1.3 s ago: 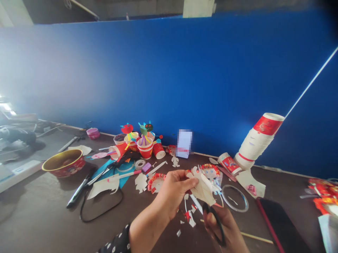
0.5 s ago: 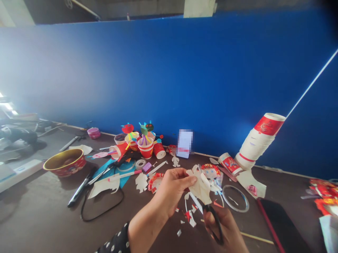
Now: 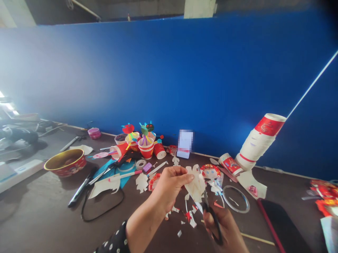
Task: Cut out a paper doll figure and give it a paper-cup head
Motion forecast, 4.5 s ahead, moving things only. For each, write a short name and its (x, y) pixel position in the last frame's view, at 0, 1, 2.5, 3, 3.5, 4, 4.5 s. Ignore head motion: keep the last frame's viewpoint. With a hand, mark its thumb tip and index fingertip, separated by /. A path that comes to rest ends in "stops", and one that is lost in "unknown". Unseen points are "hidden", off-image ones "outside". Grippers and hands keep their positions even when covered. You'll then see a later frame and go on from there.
white paper doll cutout: (195, 184) (188, 170) (199, 180) (204, 187) (207, 198) (194, 179) (186, 172)
black-handled scissors: (208, 207) (210, 204) (203, 222) (203, 224) (203, 224) (203, 224) (202, 221)
left hand: (196, 176)/(190, 179) (188, 169)/(180, 165) (199, 186)/(192, 186) (204, 193)/(198, 193) (206, 195)/(203, 202) (196, 185)/(196, 187) (191, 178)/(188, 178)
right hand: (205, 209)/(207, 226) (201, 211)/(211, 218) (221, 239)/(211, 215) (213, 196)/(210, 194) (211, 197)/(216, 211) (210, 202)/(208, 206) (230, 240)/(214, 216)

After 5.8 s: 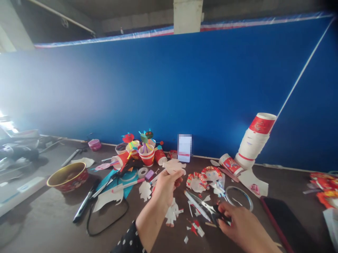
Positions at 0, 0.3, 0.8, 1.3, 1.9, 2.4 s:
white paper doll cutout: (174, 167) (175, 169) (186, 177) (186, 179) (185, 178) (184, 176)
left hand: (183, 170)/(180, 172) (186, 171)/(182, 171) (197, 180)/(194, 182) stops
right hand: (223, 218)/(219, 215) (204, 217)/(206, 222) (200, 224)/(202, 232) (198, 224)/(202, 230) (197, 224)/(206, 231) (197, 224)/(207, 232)

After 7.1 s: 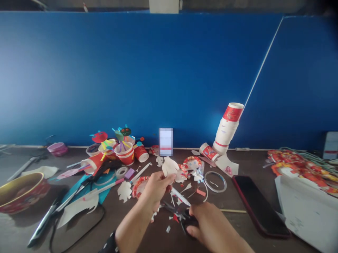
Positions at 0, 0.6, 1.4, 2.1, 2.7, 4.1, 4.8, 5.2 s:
white paper doll cutout: (171, 169) (179, 176) (191, 192) (185, 191) (184, 193) (189, 199) (191, 199) (189, 202)
black-handled scissors: (181, 214) (183, 227) stops
thin white tape roll: (215, 181) (213, 180) (211, 181) (205, 183) hidden (213, 186) stops
left hand: (177, 173)/(174, 181) (180, 178)/(178, 189) (194, 189)/(198, 202) (197, 191)/(194, 193) (193, 194)/(191, 197) (189, 187)/(189, 179) (193, 189)/(194, 183) (190, 187)/(191, 191)
right hand: (192, 228)/(190, 219) (214, 187)/(211, 192) (206, 181)/(205, 179) (201, 183)/(200, 182) unknown

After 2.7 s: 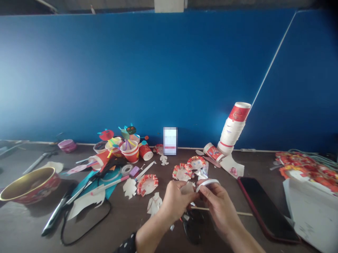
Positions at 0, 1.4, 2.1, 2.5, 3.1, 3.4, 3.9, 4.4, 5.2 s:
white paper doll cutout: (189, 193) (193, 199) (196, 199) (194, 201) (194, 202) (193, 205) hidden hidden (190, 197)
thin white tape roll: hidden (218, 187) (219, 187) (218, 189) (217, 189) (216, 189) (211, 190) (213, 196) (221, 186)
left hand: (198, 193)/(195, 197) (194, 186)/(193, 179) (198, 188)/(198, 183) (195, 186)/(195, 190) (193, 188)/(195, 192) (193, 193)/(193, 199) (196, 195)/(197, 202) (192, 189)/(195, 195) (189, 184)/(190, 179)

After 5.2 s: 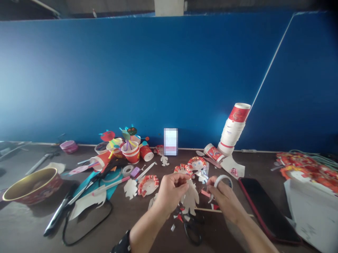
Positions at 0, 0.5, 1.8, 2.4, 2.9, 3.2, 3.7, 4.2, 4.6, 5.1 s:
white paper doll cutout: (190, 197) (188, 199) (198, 208) (194, 210) (193, 212) (193, 206) (195, 207) stops
thin white tape roll: (222, 187) (219, 192) (223, 198) stops
left hand: (189, 184)/(191, 179) (189, 183)/(191, 180) (193, 191)/(191, 196) (191, 192)/(189, 197) (191, 191)/(190, 198) (187, 186)/(191, 191) (192, 189)/(193, 197) (193, 190)/(194, 199) (192, 192)/(194, 200) (189, 191)/(194, 193)
right hand: (210, 185)/(207, 189) (212, 198)/(213, 204) (196, 192)/(191, 194) (194, 194)/(188, 195) (193, 195)/(188, 197) (194, 191)/(189, 192) (197, 192)/(192, 194) (199, 193)/(192, 196) (197, 194)/(192, 198) (197, 193)/(191, 192)

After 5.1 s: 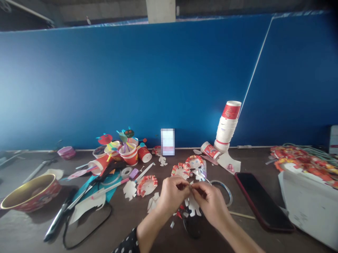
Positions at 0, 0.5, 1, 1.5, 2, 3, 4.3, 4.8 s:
white paper doll cutout: (194, 204) (194, 201) (193, 201) (193, 201) (191, 197) (195, 200) (185, 187) (186, 187)
purple and white glue stick: (203, 168) (203, 168) (203, 168) (203, 168) (203, 168) (203, 168) (216, 159) (196, 168)
left hand: (186, 188)/(192, 189) (188, 186)/(191, 187) (187, 188)/(191, 193) (185, 189)/(190, 189) (182, 182)/(184, 183) (192, 190)/(192, 191) (185, 181)/(183, 181) (187, 180)/(184, 174)
right hand: (194, 189)/(189, 188) (194, 187)/(191, 189) (193, 189)/(189, 191) (191, 188)/(187, 191) (190, 186)/(188, 188) (195, 184)/(194, 190) (214, 158)/(216, 157) (196, 171)/(197, 167)

